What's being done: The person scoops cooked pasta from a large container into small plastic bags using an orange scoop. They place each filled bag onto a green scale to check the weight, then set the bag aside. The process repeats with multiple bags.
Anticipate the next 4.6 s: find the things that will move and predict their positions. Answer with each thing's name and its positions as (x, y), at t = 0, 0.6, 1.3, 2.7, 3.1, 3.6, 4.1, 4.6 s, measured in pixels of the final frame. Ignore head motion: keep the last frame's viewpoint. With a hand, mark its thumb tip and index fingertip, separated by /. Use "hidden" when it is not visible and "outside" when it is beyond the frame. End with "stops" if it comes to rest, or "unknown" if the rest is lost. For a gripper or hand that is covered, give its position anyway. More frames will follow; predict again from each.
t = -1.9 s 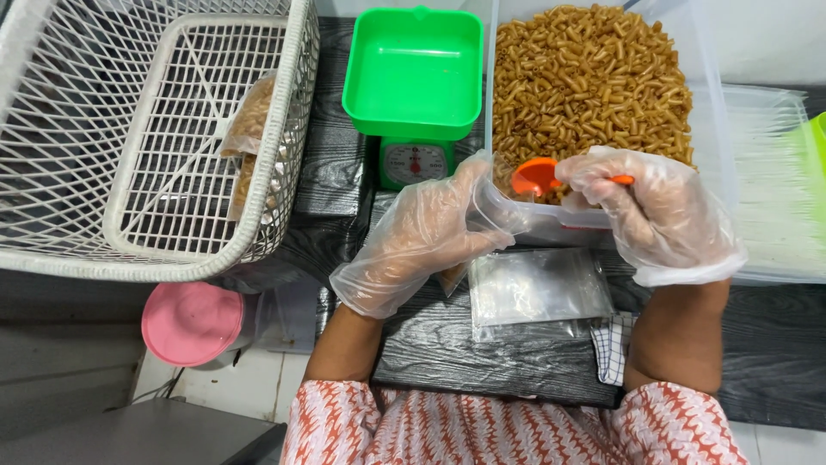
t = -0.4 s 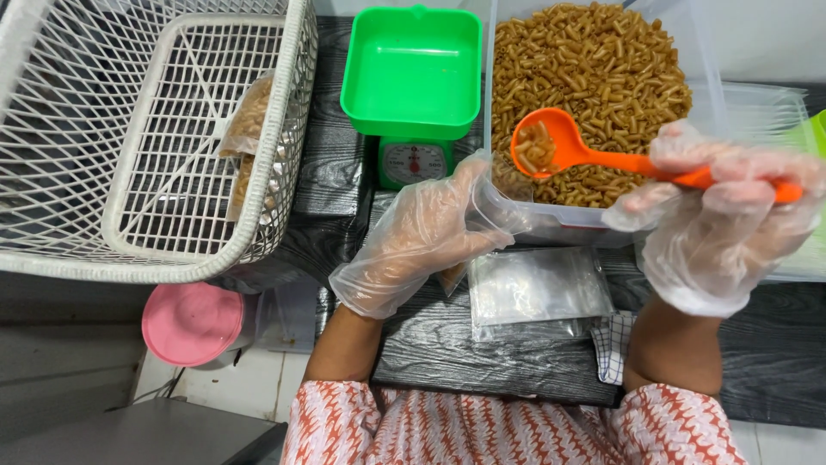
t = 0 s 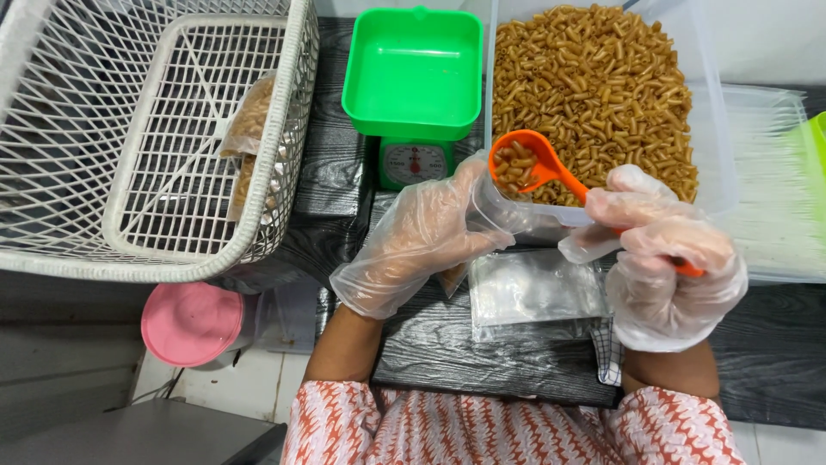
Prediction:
orange plastic scoop: (559, 172) (551, 165) (549, 158) (520, 161) (531, 179) (556, 174) (586, 155) (574, 169)
left hand: (516, 240)/(502, 176) (511, 238)/(492, 159) (508, 239)/(493, 155) (511, 240)/(495, 161) (512, 243)/(492, 168) stops
right hand: (647, 254)/(636, 245) (630, 269)/(617, 256) (614, 283)/(598, 269) (554, 183)/(536, 168) (580, 168)/(563, 170) (639, 128)/(622, 140) (707, 127)/(692, 136) (728, 202)/(711, 185)

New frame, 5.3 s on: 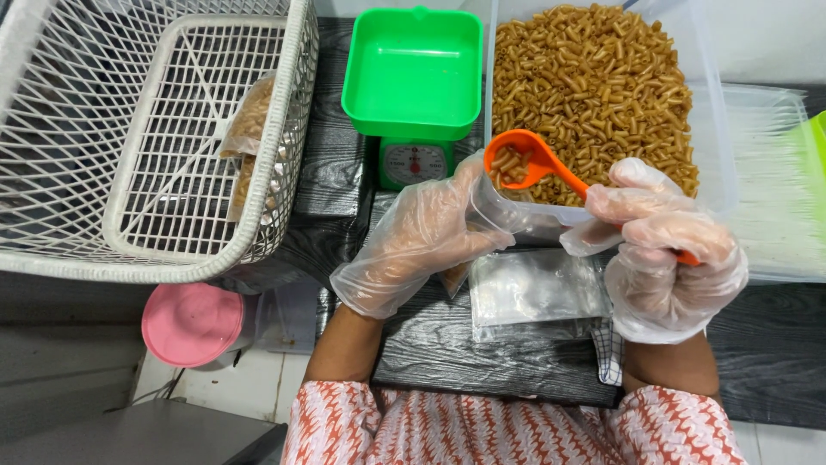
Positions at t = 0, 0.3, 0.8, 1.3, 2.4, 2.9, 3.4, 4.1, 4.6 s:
orange plastic scoop: (555, 165) (552, 161) (550, 156) (548, 159) (536, 180) (549, 177) (572, 160) (577, 175) (560, 167)
left hand: (510, 239)/(493, 152) (513, 238)/(497, 157) (510, 237)/(493, 151) (511, 238)/(497, 154) (509, 242)/(486, 162) (508, 241)/(487, 161) (507, 242)/(488, 163) (508, 242)/(492, 173) (511, 241)/(496, 154)
right hand: (650, 243)/(641, 237) (642, 246)/(636, 242) (633, 260)/(619, 249) (617, 267)/(606, 260) (578, 186)/(562, 181) (620, 142)/(609, 152) (698, 114)/(689, 119) (711, 203)/(713, 197) (672, 249)/(661, 236)

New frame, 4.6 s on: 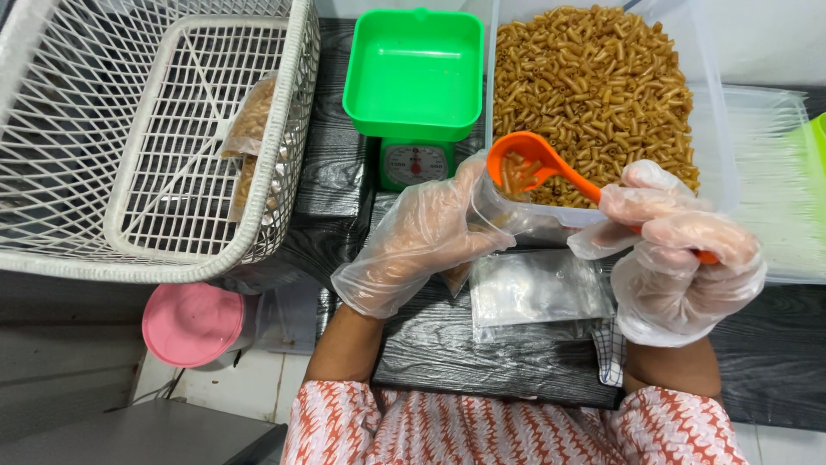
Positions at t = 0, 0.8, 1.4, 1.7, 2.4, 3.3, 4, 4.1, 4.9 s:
orange plastic scoop: (560, 167) (550, 158) (561, 134) (526, 149) (547, 179) (586, 149) (560, 162) (556, 162) (548, 153)
left hand: (511, 240)/(496, 153) (509, 240)/(495, 148) (508, 241)/(492, 162) (512, 240)/(497, 165) (504, 242)/(493, 172) (505, 235)/(490, 165) (509, 238)/(494, 150) (509, 238)/(491, 149) (515, 243)/(489, 163)
right hand: (672, 248)/(661, 235) (646, 266)/(630, 255) (636, 155)/(596, 143) (567, 166)/(551, 157) (608, 148)/(596, 158) (765, 126)/(735, 126) (669, 230)/(651, 217) (668, 235)/(656, 223) (646, 253)/(636, 242)

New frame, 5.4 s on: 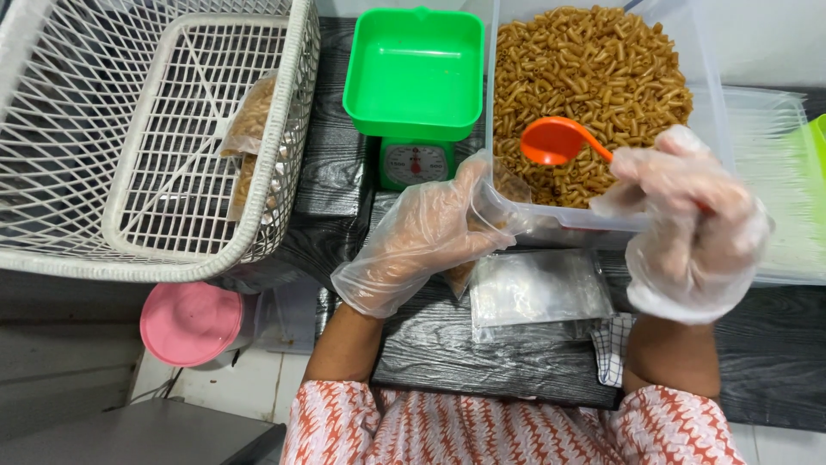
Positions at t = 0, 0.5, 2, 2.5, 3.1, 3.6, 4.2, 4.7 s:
orange plastic scoop: (581, 133) (546, 179) (552, 176) (568, 167) (578, 159) (560, 163) (549, 159) (556, 153)
right hand: (672, 192)/(640, 188) (581, 186)/(565, 177) (628, 125)/(616, 136) (693, 94)/(679, 108) (777, 170)/(733, 159) (691, 217)/(691, 211) (653, 247)/(643, 234) (639, 240)/(637, 243)

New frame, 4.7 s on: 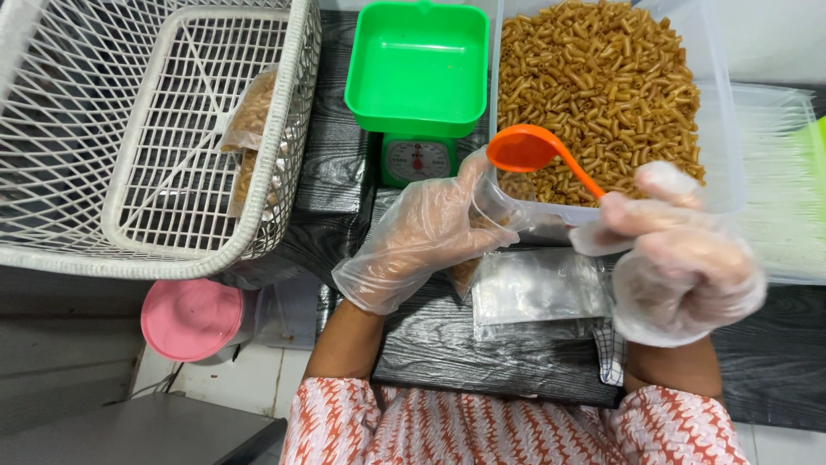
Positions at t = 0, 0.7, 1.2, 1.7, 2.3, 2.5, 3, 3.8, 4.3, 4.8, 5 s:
orange plastic scoop: (561, 151) (587, 169) (540, 187) (541, 138) (550, 178) (552, 174) (580, 160) (564, 167) (553, 160) (548, 153) (553, 149)
right hand: (646, 241)/(644, 244) (636, 169)/(607, 164) (580, 173)/(562, 165) (585, 152)/(570, 141) (628, 129)/(609, 142) (647, 109)/(632, 116) (734, 102)/(722, 119) (672, 211)/(667, 183) (663, 241)/(667, 221) (617, 251)/(628, 211) (651, 234)/(643, 210)

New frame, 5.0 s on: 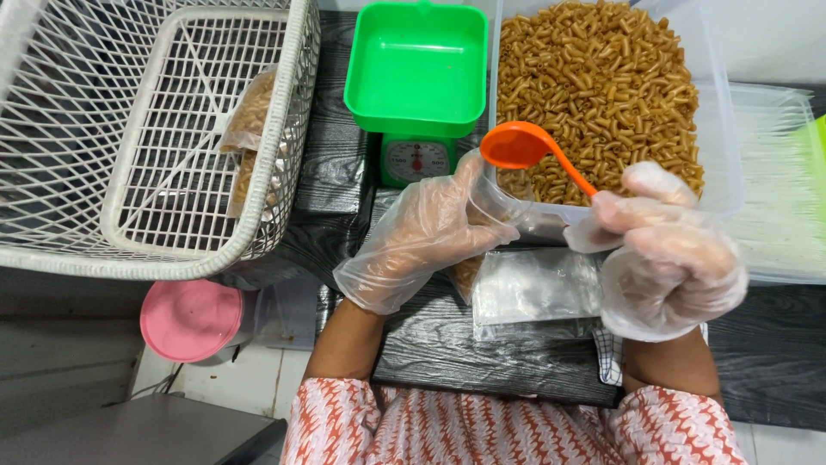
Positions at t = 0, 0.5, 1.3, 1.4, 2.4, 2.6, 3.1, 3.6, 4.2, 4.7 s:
orange plastic scoop: (554, 149) (547, 152) (533, 186) (535, 185) (581, 150) (570, 155) (551, 150) (548, 147) (552, 147) (556, 151)
right hand: (652, 234)/(643, 210) (599, 158)/(577, 142) (575, 168)/(554, 173) (579, 160)/(562, 165) (738, 156)/(699, 157) (681, 200)/(663, 199) (633, 235)/(621, 222) (623, 252)/(607, 241) (623, 253)/(607, 249) (584, 168)/(569, 152)

